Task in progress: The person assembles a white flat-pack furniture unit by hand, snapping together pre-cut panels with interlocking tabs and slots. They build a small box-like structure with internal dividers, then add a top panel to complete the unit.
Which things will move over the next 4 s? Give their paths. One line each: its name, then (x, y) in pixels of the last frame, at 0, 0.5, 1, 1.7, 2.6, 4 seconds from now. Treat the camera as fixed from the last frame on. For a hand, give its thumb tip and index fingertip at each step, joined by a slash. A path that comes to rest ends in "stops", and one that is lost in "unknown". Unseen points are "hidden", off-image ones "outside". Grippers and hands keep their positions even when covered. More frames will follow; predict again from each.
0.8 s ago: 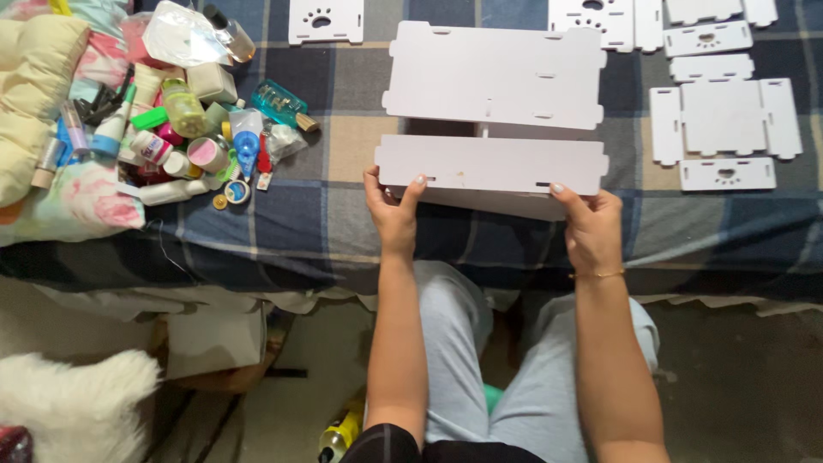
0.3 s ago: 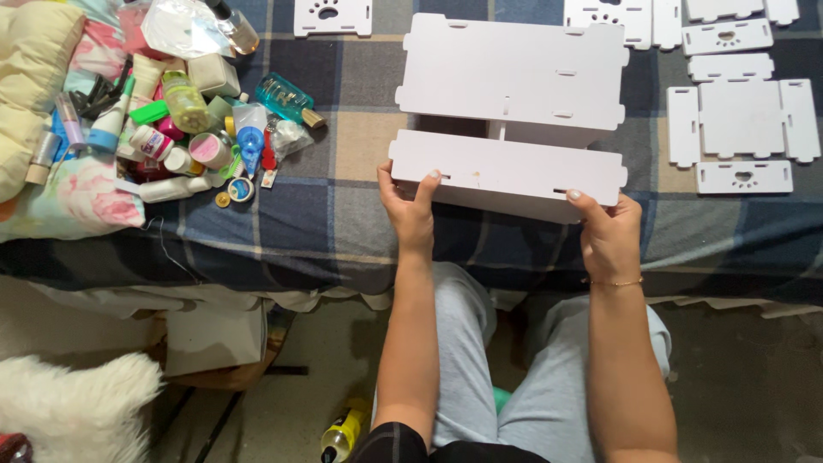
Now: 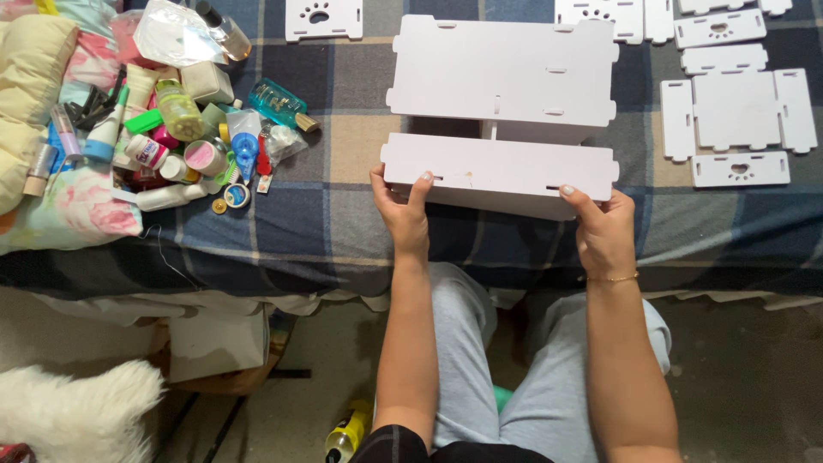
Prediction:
narrow white panel with two slots: (499, 166) (499, 167) (622, 103) (655, 86) (697, 85) (631, 154)
left hand: (428, 177)/(400, 165) (429, 179)/(399, 164) (421, 181)/(389, 157) (441, 183)/(397, 162) (412, 185)/(387, 170) (413, 190)/(392, 181)
right hand: (567, 192)/(567, 180) (567, 191)/(565, 182) (676, 169)/(661, 172) (686, 175)/(668, 176) (699, 179)/(680, 182) (577, 237)/(567, 229)

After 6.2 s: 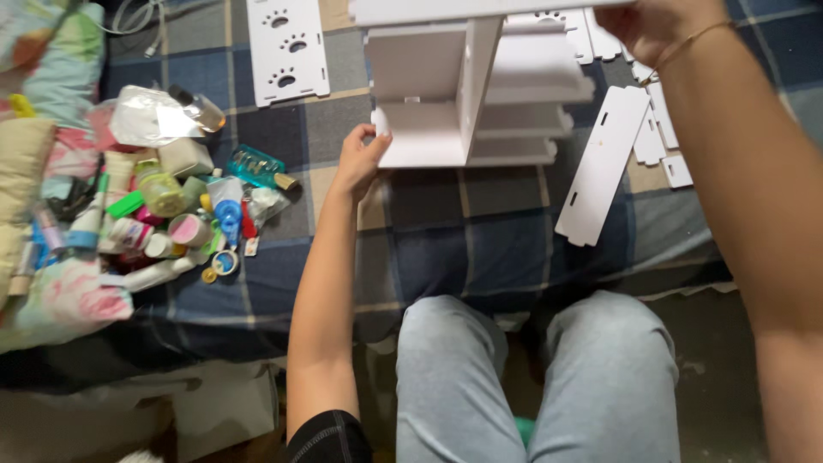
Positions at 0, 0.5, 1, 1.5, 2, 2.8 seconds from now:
partly assembled white shelf unit: (473, 84) (469, 156) (495, 184) stops
left hand: (388, 133)/(384, 133) (385, 211)/(384, 207) (308, 198)/(299, 188) (542, 244)/(490, 146) (519, 204)/(503, 131) (520, 205)/(506, 133)

